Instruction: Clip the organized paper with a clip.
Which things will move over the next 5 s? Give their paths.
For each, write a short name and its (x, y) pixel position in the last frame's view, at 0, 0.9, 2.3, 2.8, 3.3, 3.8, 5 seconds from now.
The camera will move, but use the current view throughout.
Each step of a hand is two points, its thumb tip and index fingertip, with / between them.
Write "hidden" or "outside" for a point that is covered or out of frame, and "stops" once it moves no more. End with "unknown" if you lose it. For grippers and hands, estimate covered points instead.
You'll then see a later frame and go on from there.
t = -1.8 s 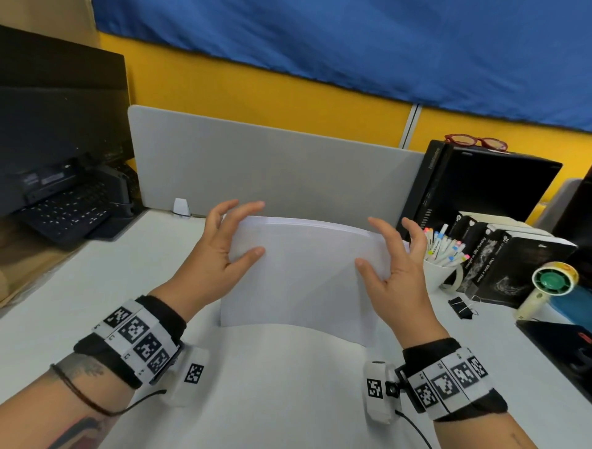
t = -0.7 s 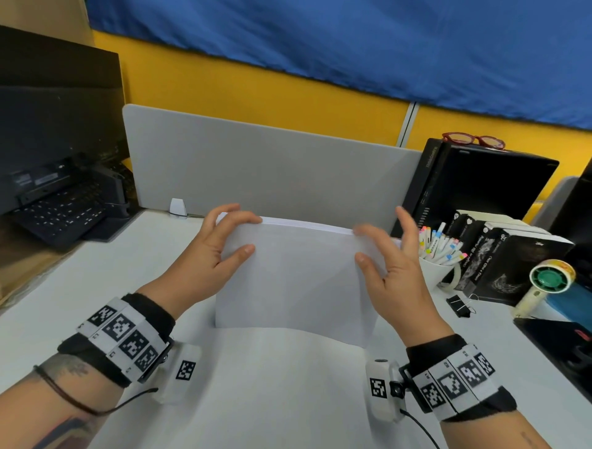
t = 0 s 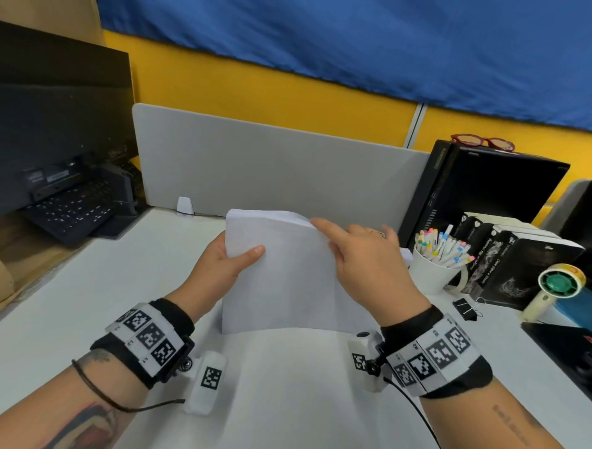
stack of white paper: (291, 273) (285, 281) (305, 263) (304, 262) (320, 236) (327, 282) (347, 259)
left hand: (260, 246)/(260, 232) (258, 256)/(257, 236) (264, 215)/(280, 184) (266, 193)/(273, 186) (288, 151)/(285, 152) (304, 235)/(305, 204) (329, 282)/(317, 257)
right hand: (338, 246)/(315, 215) (270, 253)/(274, 222) (355, 224)/(364, 202) (362, 216)/(363, 200) (378, 186)/(391, 176) (368, 241)/(383, 214) (357, 295)/(367, 274)

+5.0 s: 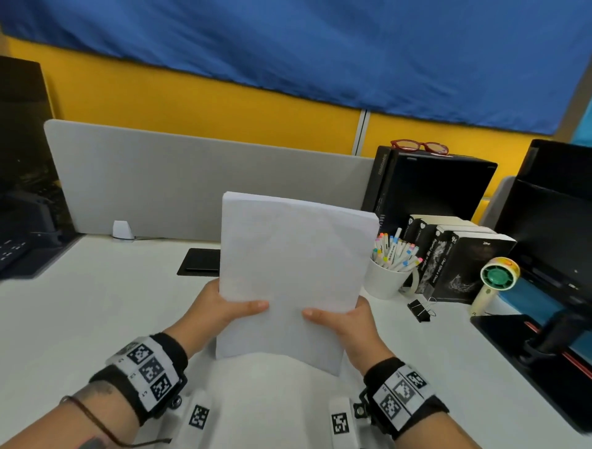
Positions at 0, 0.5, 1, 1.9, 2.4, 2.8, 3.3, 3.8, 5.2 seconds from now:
stack of white paper: (292, 278) (293, 278) (298, 276) (298, 277) (298, 279) (301, 275) (301, 273) (298, 278) (303, 284)
left hand: (271, 308)/(262, 279) (253, 245)/(251, 225) (257, 255)/(251, 237) (257, 229)/(253, 214) (261, 236)/(244, 204) (268, 290)/(269, 277) (271, 322)/(268, 300) (276, 221)/(287, 194) (277, 221)/(273, 207)
right hand: (305, 316)/(316, 291) (321, 256)/(345, 231) (329, 272)/(346, 245) (316, 348)/(320, 309) (323, 345)/(320, 313) (317, 336)/(321, 311) (307, 330)/(324, 308) (306, 331)/(324, 308) (356, 230)/(360, 224)

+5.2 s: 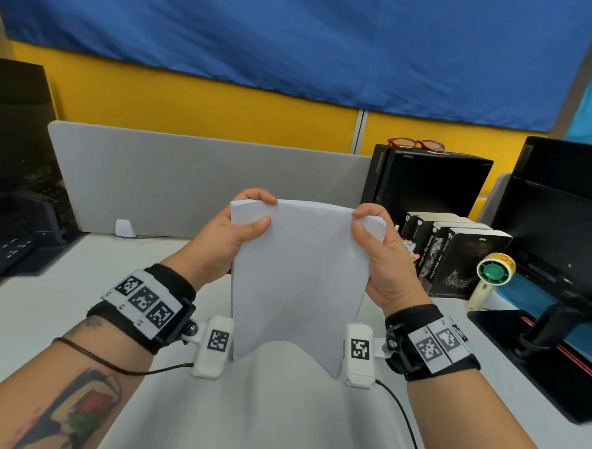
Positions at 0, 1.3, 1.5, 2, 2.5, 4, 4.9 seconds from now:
stack of white paper: (300, 278) (314, 276) (318, 276) (315, 277) (300, 273) (307, 277) (311, 279)
black binder clip: hidden (406, 300) (401, 284) (356, 153) (279, 179) (320, 214) (324, 216)
left hand: (274, 216)/(270, 203) (287, 218)/(284, 204) (290, 219)/(287, 204) (290, 219)/(290, 208) (289, 223)/(299, 214) stops
right hand: (351, 225)/(355, 219) (419, 292)/(418, 286) (405, 277)/(406, 268) (353, 155)/(366, 143) (287, 195)/(307, 160) (312, 209)/(318, 187) (316, 255)/(329, 237)

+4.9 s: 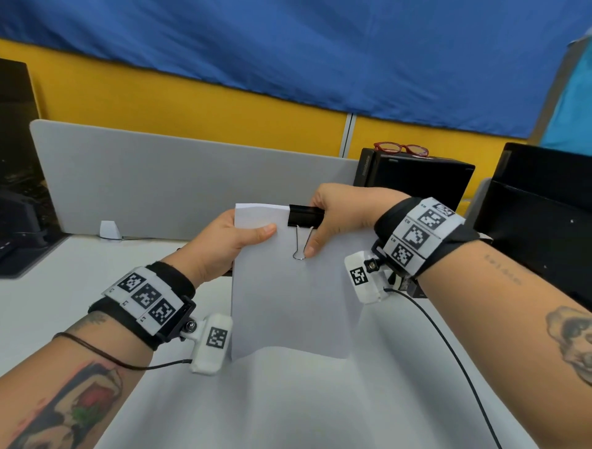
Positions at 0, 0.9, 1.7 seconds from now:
stack of white paper: (296, 280) (300, 277) (386, 371)
black binder clip: (304, 218) (301, 207) (349, 307)
left hand: (274, 225)/(281, 218) (275, 298)/(274, 293) (342, 383)/(330, 379)
right hand: (301, 256)/(313, 239) (322, 300)/(329, 288) (425, 368)/(439, 372)

